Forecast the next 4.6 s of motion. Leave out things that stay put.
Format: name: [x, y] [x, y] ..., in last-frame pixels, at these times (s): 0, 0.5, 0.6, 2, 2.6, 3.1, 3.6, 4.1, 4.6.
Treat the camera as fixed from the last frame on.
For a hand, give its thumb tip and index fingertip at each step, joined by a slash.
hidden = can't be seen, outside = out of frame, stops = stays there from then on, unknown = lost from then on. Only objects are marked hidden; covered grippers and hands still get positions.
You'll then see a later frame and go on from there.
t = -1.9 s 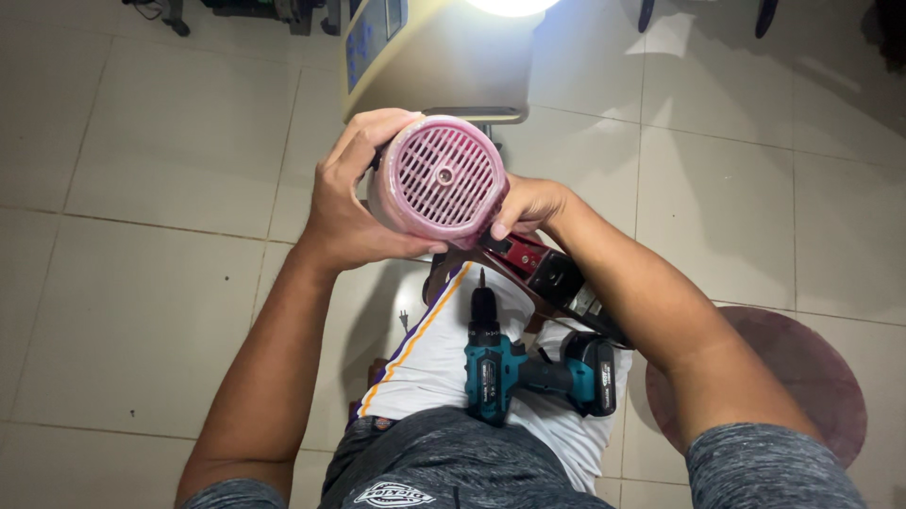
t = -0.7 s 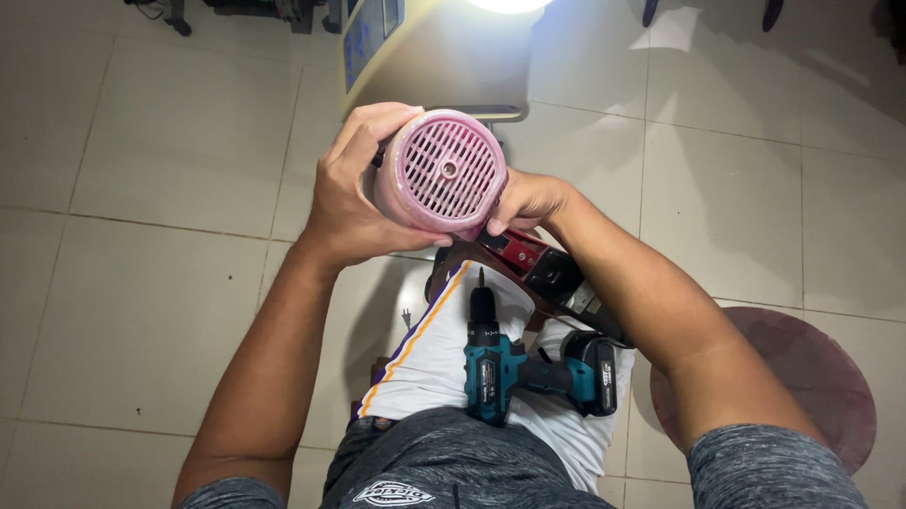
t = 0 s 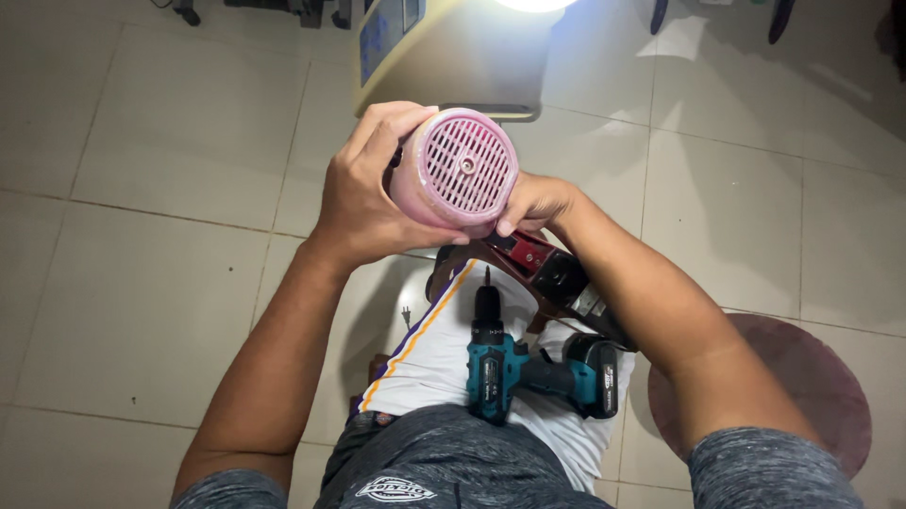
red and black electric fan body: [529, 254] [529, 255] [529, 256] [537, 247] [544, 242] stops
left hand: [468, 236]/[435, 114] [465, 240]/[433, 117] [464, 242]/[435, 118] [440, 246]/[431, 142] [440, 242]/[432, 141] [440, 241]/[433, 143] [429, 255]/[430, 150] [443, 255]/[439, 167] [440, 254]/[431, 169]
right hand: [503, 234]/[447, 183] [506, 235]/[451, 193] [505, 235]/[454, 197] [514, 224]/[444, 162] [523, 216]/[455, 156] [523, 215]/[459, 155] stops

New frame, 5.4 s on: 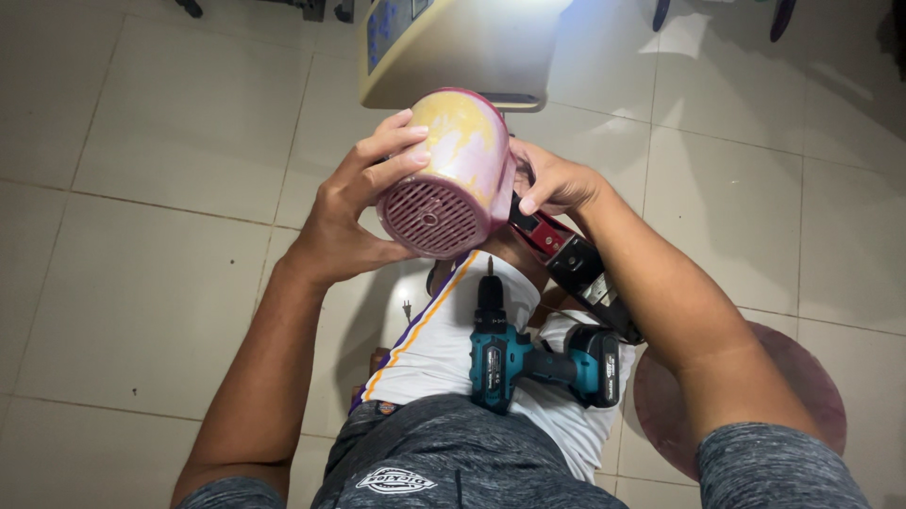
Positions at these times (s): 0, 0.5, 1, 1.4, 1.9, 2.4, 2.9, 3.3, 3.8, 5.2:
left hand: [439, 253]/[427, 162] [441, 252]/[427, 167] [443, 250]/[428, 159] [445, 250]/[431, 159] [444, 251]/[432, 160] [445, 281]/[421, 139] [411, 201]/[421, 133] [381, 180]/[411, 137] [377, 180]/[403, 152] [424, 210]/[406, 181]

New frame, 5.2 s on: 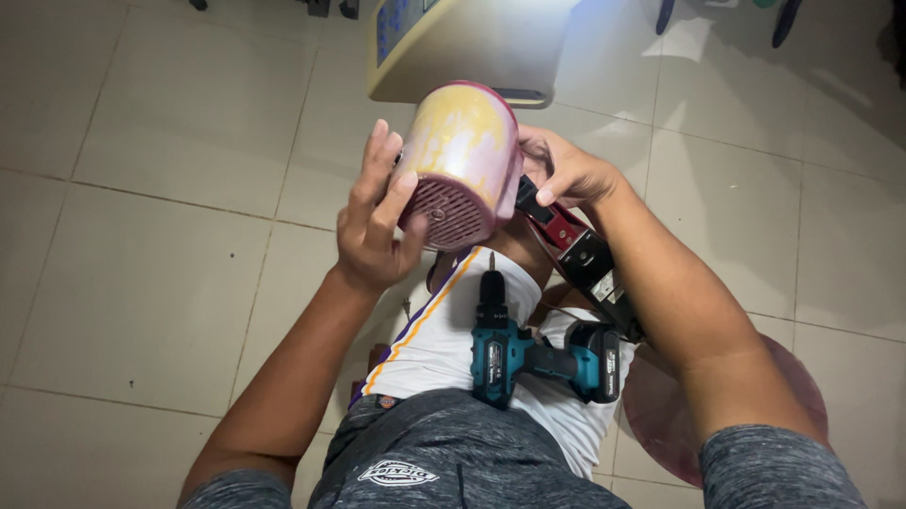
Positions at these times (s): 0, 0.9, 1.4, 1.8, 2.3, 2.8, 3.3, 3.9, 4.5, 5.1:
left hand: [431, 203]/[414, 173] [485, 252]/[412, 160] [488, 245]/[425, 160] [490, 243]/[424, 165] [488, 249]/[419, 168] [484, 250]/[416, 168] [484, 249]/[418, 171] [482, 245]/[415, 162] [482, 249]/[410, 172] [479, 254]/[410, 176]
right hand: [542, 202]/[483, 140] [545, 204]/[486, 147] [528, 214]/[470, 152] [528, 213]/[473, 167] stops

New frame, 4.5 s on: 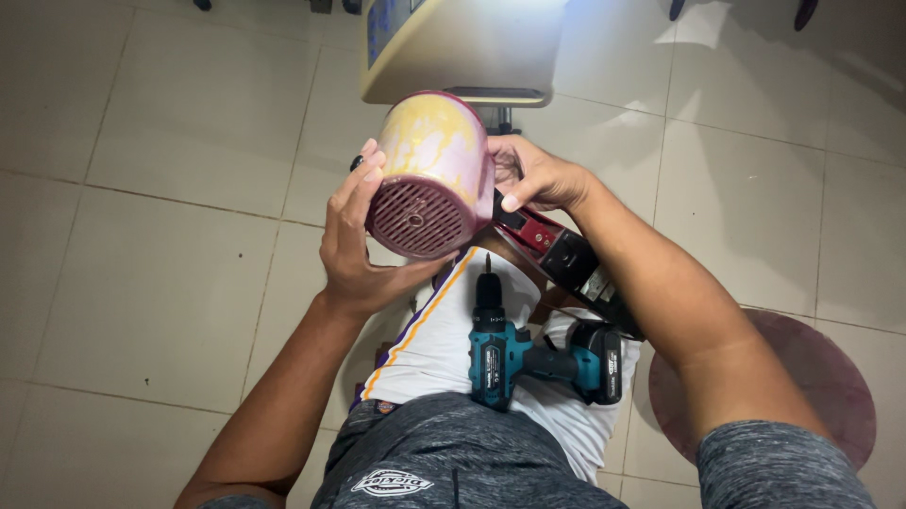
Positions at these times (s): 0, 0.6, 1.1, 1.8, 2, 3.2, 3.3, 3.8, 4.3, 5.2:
left hand: [460, 247]/[376, 172] [458, 252]/[376, 176] [459, 252]/[380, 177] [456, 258]/[372, 165] [414, 235]/[375, 155] [397, 244]/[368, 137] [381, 255]/[368, 133] [399, 220]/[380, 141] [414, 223]/[378, 135] [388, 226]/[378, 137]

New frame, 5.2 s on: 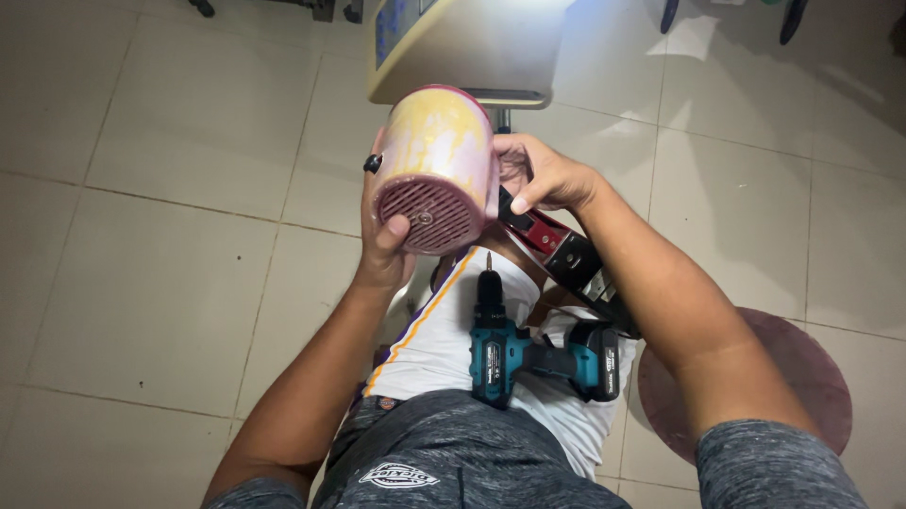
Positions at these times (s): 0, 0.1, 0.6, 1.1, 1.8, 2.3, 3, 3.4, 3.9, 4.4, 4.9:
left hand: [403, 223]/[389, 137] [404, 226]/[387, 136] [402, 227]/[393, 133] [407, 229]/[395, 136] [405, 227]/[398, 134] [410, 222]/[392, 128] [406, 227]/[393, 132] [405, 223]/[392, 138] [402, 229]/[394, 129] [408, 218]/[388, 117] [411, 227]/[400, 101]

